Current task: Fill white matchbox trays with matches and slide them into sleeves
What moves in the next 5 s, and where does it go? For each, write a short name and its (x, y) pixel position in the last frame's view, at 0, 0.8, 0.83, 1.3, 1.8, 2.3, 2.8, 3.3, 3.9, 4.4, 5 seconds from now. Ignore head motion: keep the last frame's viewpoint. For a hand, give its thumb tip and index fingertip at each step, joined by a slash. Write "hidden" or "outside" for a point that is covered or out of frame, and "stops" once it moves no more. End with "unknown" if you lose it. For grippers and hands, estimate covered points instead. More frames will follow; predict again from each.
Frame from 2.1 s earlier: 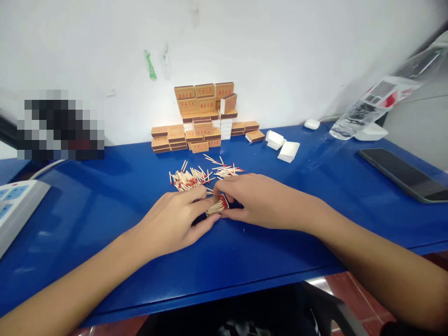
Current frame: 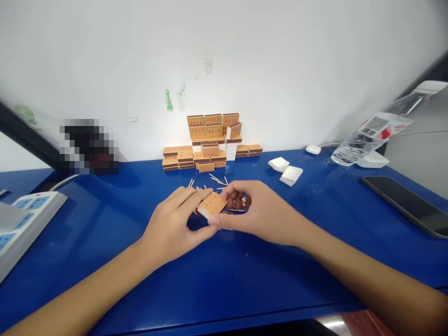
white matchbox tray full of matches: (225, 213) (230, 203) (231, 200) (230, 196) (229, 184) (228, 183) (224, 184) hidden hidden hidden hidden
orange matchbox sleeve: (212, 206) (201, 193) (201, 193) (206, 197) (208, 193) (208, 193) (208, 192) (208, 190) (167, 158) (168, 154) (171, 154)
left hand: (216, 218)/(213, 191) (209, 204)/(207, 183) (209, 204)/(207, 183) (213, 210)/(213, 183) (210, 203)/(209, 174) (211, 204)/(212, 177) (211, 199)/(207, 173) (207, 196)/(204, 172) (169, 162)/(162, 155) (174, 163)/(165, 153) (197, 188)/(195, 174)
right hand: (212, 220)/(226, 207) (236, 214)/(234, 203) (237, 210)/(234, 199) (236, 207)/(230, 190) (233, 195)/(229, 178) (228, 194)/(228, 177) (219, 209)/(220, 164) (210, 233)/(220, 168) (226, 205)/(217, 194) (243, 183)/(240, 184) (269, 168)/(276, 148)

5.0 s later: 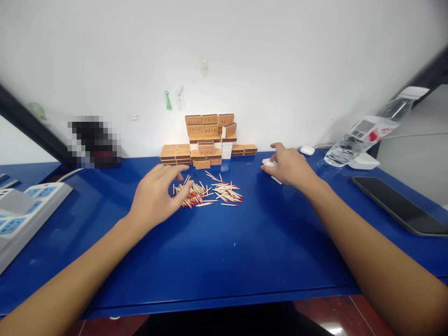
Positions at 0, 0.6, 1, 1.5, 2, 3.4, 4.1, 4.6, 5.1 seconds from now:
white matchbox tray: (269, 163) (237, 182) (209, 219) (215, 220) (216, 221) (215, 218) stops
small bunch of red-tipped matches: hidden hidden hidden hidden hidden (233, 196) (241, 198) (240, 199) (245, 199)
left hand: (191, 182)/(190, 169) (202, 200)/(201, 183) (219, 232)/(212, 209) (214, 233)/(208, 215) (211, 229)/(208, 218) (211, 227)/(208, 216) stops
right hand: (262, 167)/(270, 149) (240, 178)/(237, 163) (225, 187)/(223, 183) (233, 191)/(237, 195) (238, 189)/(238, 191) (242, 199)/(244, 198) (252, 205)/(254, 203) stops

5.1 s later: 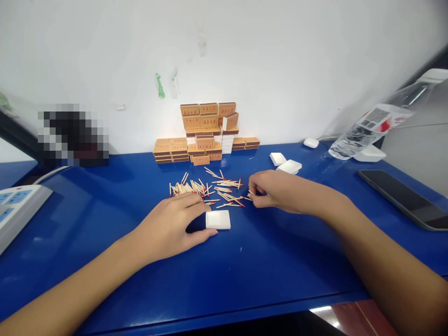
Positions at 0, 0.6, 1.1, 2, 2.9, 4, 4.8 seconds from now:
small bunch of red-tipped matches: (249, 197) (219, 223) (218, 220) (219, 223) (219, 223) hidden hidden
left hand: (215, 227)/(211, 215) (215, 228)/(213, 214) (215, 228)/(210, 215) (216, 228)/(210, 216) (216, 228)/(211, 216) (200, 224)/(200, 229) (214, 235)/(213, 214)
right hand: (255, 201)/(257, 201) (220, 220)/(221, 218) (227, 220)/(229, 222) (237, 217)/(240, 219) (238, 205)/(238, 207) (228, 197)/(226, 196) (239, 200)/(240, 197)

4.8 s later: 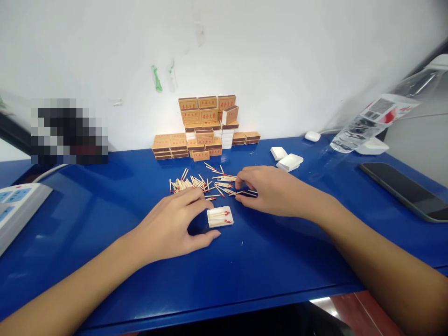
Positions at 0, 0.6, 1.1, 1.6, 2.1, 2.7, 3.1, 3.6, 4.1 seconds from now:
left hand: (215, 230)/(213, 210) (214, 228)/(211, 215) (214, 222)/(213, 216) (216, 220)/(218, 224) (220, 225)/(215, 205) (219, 232)/(217, 214) (211, 220)/(212, 224) (213, 220)/(217, 223) (226, 223)/(222, 219)
right hand: (240, 195)/(241, 192) (238, 197)/(243, 199) (235, 189)/(236, 192) (235, 192)/(237, 192) (227, 212)/(231, 211) (228, 191)/(230, 194) (238, 193)/(238, 195) (237, 194)/(237, 196) (235, 196)/(238, 200)

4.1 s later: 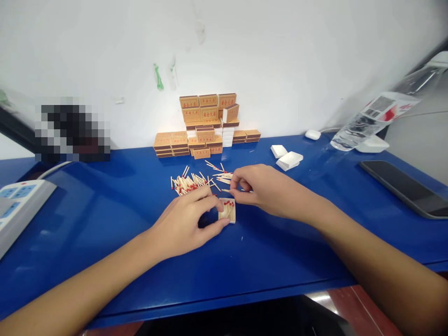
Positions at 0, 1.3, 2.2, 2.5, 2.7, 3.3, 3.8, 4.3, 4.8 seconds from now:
white matchbox tray: (226, 211) (220, 206) (218, 206) (220, 208) stops
left hand: (226, 219)/(222, 215) (219, 214)/(211, 210) (218, 216)/(211, 203) (219, 217)/(214, 202) (218, 217)/(211, 208) (218, 223)/(215, 201) stops
right hand: (235, 193)/(238, 196) (233, 194)/(236, 196) (221, 200)/(223, 200) (225, 196)/(227, 199) (218, 215)/(221, 216) (252, 191)/(257, 186) (260, 187)/(262, 190) (251, 188)/(255, 191) (251, 192)/(254, 193)

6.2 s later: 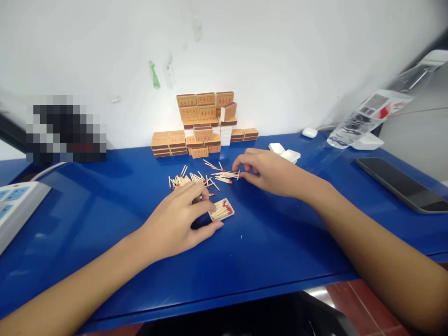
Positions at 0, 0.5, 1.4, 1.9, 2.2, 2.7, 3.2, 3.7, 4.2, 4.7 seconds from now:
small bunch of red-tipped matches: hidden (234, 176) (237, 180) (238, 181) (240, 182) (242, 186) (240, 184) (221, 209) stops
left hand: (220, 221)/(215, 215) (220, 220)/(219, 203) (220, 221)/(219, 202) (219, 222)/(218, 203) (220, 221)/(219, 203) (220, 222)/(218, 203) (220, 221)/(219, 202) (220, 224)/(216, 202) (220, 219)/(215, 209) (219, 217)/(214, 209)
right hand: (245, 172)/(236, 173) (242, 174)/(242, 176) (246, 180)/(247, 180) (246, 183)/(249, 183) (251, 184)/(253, 186) (256, 190)/(257, 192) (252, 191)/(254, 192) (234, 213)/(237, 211) (227, 203)/(226, 203) (227, 201)/(229, 204)

